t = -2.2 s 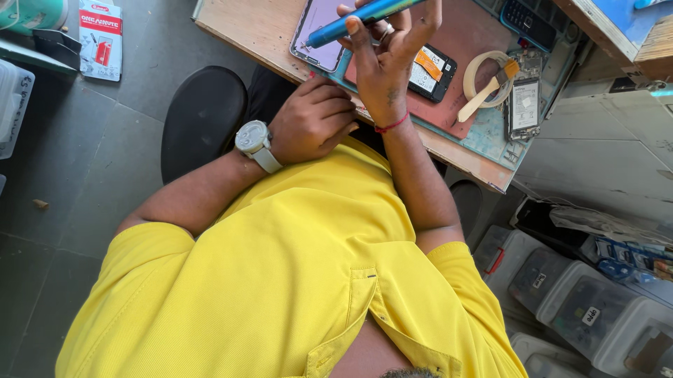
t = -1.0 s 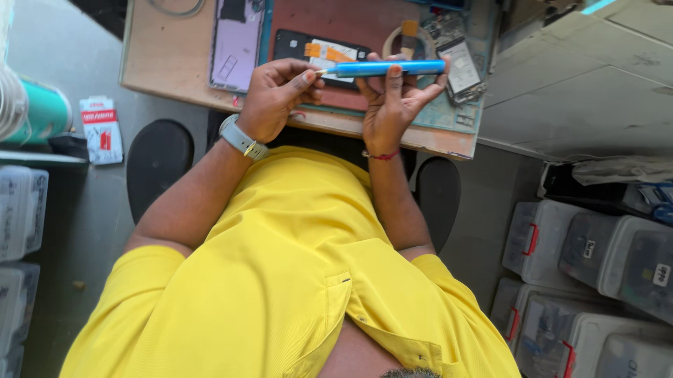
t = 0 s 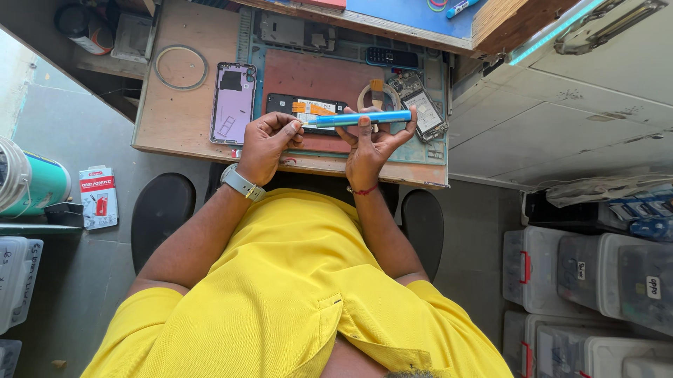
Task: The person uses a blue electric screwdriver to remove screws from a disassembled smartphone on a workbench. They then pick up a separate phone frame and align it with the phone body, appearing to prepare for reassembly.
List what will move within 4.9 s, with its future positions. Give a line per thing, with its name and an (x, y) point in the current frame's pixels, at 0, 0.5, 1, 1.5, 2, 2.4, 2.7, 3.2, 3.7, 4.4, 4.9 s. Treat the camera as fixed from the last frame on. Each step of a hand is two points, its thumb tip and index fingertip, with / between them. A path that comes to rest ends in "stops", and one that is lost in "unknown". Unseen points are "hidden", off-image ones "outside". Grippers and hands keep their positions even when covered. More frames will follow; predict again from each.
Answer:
blue electric screwdriver: (363, 119) (364, 122) (363, 120) (363, 121) (362, 122) (364, 122) (364, 123) (362, 123) (362, 115) (310, 61) (313, 55)
left hand: (296, 123)/(300, 121) (296, 124)/(299, 122) (296, 125)/(299, 122) (295, 124)/(299, 123) (295, 124)/(298, 123) (296, 125)/(300, 124) (298, 128)/(301, 127) (301, 130)/(305, 130) (299, 144)/(292, 132) (300, 137)/(283, 109) (294, 133)/(283, 107)
right hand: (365, 119)/(411, 106) (366, 122)/(412, 110) (366, 123)/(412, 110) (367, 123)/(412, 111) (366, 122)/(412, 111) (367, 123)/(413, 112) (368, 123)/(413, 112) (366, 123)/(413, 110) (365, 114)/(413, 102) (304, 73)/(343, 39) (307, 65)/(353, 30)

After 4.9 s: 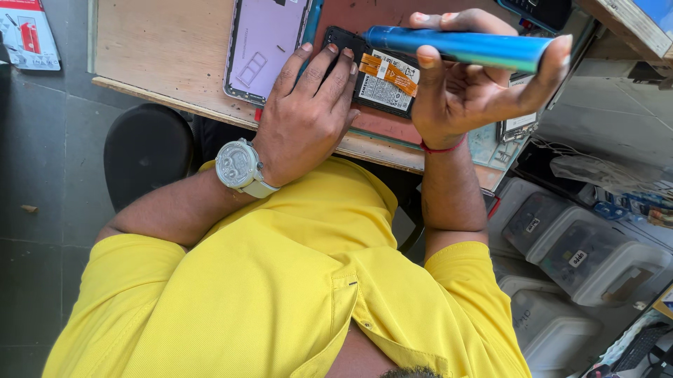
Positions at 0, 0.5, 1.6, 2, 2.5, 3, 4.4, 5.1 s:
blue electric screwdriver: (454, 47) (486, 26) (499, 78) (496, 106) (451, 86) (437, 65) (353, 104) (450, 94)
left hand: (350, 113)/(348, 69) (357, 72)/(368, 55) (359, 86)/(369, 75) (368, 131)/(363, 83) (358, 127)/(358, 87) (360, 128)/(359, 86) (353, 210)/(336, 197) (342, 142)/(339, 135)
right hand: (430, 49)/(567, 56) (512, 26)/outside (501, 84)/(633, 83) (478, 105)/(623, 140) (429, 84)/(538, 113) (414, 63)/(512, 69) (345, 104)/(462, 88) (470, 109)/(529, 72)

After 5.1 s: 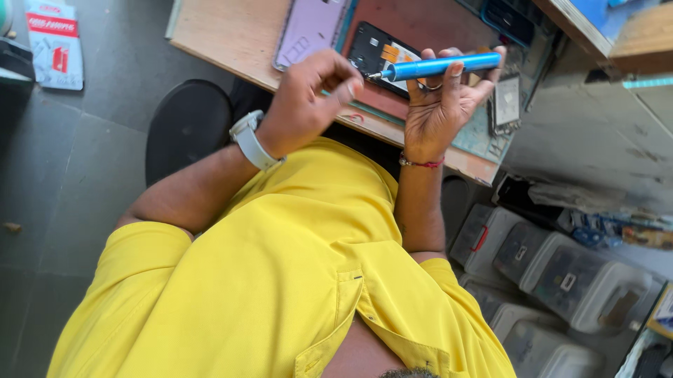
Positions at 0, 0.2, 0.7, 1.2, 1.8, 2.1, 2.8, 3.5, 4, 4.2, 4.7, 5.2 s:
blue electric screwdriver: (442, 66) (446, 81) (453, 91) (456, 92) (457, 96) (457, 97) (457, 98) (466, 101) (498, 110) (491, 103) (481, 90) (465, 70)
left hand: (358, 87)/(354, 86) (372, 70)/(382, 68) (381, 84)/(389, 84) (380, 82)/(385, 79) (379, 80)/(382, 76) (378, 78)/(382, 75) (379, 80)/(383, 75) (383, 76)/(387, 75) (395, 121)/(402, 76) (391, 121)/(399, 77) stops
right hand: (459, 70)/(501, 49) (466, 84)/(495, 71) (468, 98)/(507, 90) (467, 100)/(510, 97) (464, 105)/(513, 107) (464, 105)/(514, 108) (463, 106)/(514, 112) (475, 109)/(525, 117) (483, 108)/(561, 131) (474, 101)/(552, 122) (460, 89)/(537, 97) (455, 71)/(524, 60)

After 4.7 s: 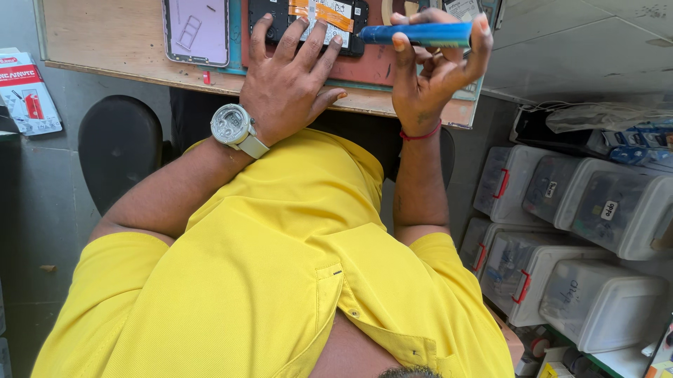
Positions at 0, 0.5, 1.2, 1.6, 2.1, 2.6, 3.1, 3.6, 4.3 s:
blue electric screwdriver: (414, 35) (394, 14) (398, 14) (424, 40) (411, 47) stops
left hand: (339, 94)/(330, 43) (338, 94)/(330, 45) (337, 91)/(327, 47) (319, 68)/(315, 48) (316, 63)/(313, 50) (309, 56)/(313, 44) stops
right hand: (395, 39)/(480, 26) (386, 17)/outside (388, 21)/outside (431, 43)/(513, 24) (418, 50)/(495, 32) (421, 51)/(497, 32) (417, 50)/(493, 32) (414, 50)/(490, 34) (416, 51)/(494, 41)

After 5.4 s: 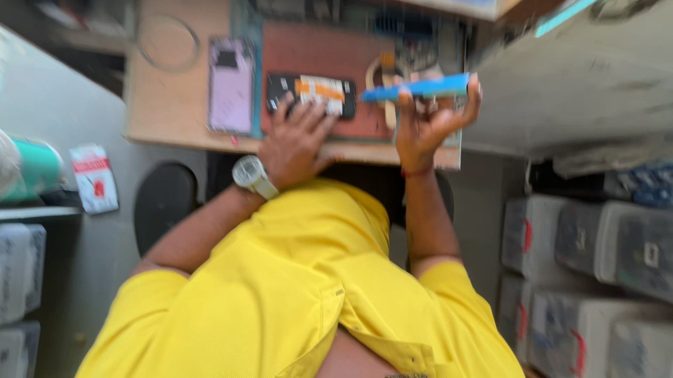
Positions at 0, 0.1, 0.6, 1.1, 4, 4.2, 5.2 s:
blue electric screwdriver: (415, 89) (413, 90) (400, 87) (371, 73) (333, 37) (366, 61) (412, 80)
left hand: (337, 158)/(334, 112) (337, 158)/(334, 111) (341, 148)/(330, 103) (339, 147)/(330, 104) (213, 58)/(208, 72) (223, 58)/(221, 62) (315, 114)/(295, 81)
right hand: (401, 92)/(475, 81) (397, 95)/(463, 84) (383, 91)/(440, 82) (366, 73)/(403, 49) (324, 35)/(392, 5) (358, 57)/(424, 41) (402, 77)/(471, 74)

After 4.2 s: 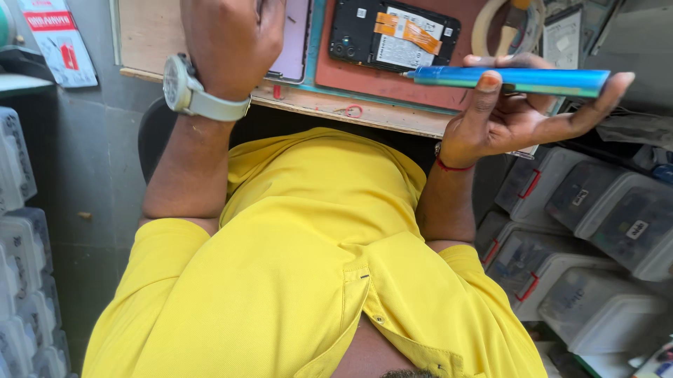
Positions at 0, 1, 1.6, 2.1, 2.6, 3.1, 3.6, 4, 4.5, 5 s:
blue electric screwdriver: (507, 80) (548, 107) (523, 110) (523, 114) (571, 58) outside outside outside outside (500, 51)
purple phone back cover: (293, 26) (293, 26) (293, 26) (293, 26) outside outside outside outside outside outside
left hand: outside/(275, 5) (388, 101)/(375, 52) (384, 102)/(374, 59) (388, 112)/(389, 60) (345, 72)/(321, 47) (324, 58)/(311, 61) (288, 12)/(273, 11) (305, 34)/(290, 34) (374, 21)/(374, 9) (423, 68)/(439, 45)
right hand: (498, 70)/(619, 89) (534, 97)/(640, 133) (506, 94)/(598, 131) (509, 101)/(593, 132) (546, 49)/outside outside outside outside outside (535, 51)/(575, 23)

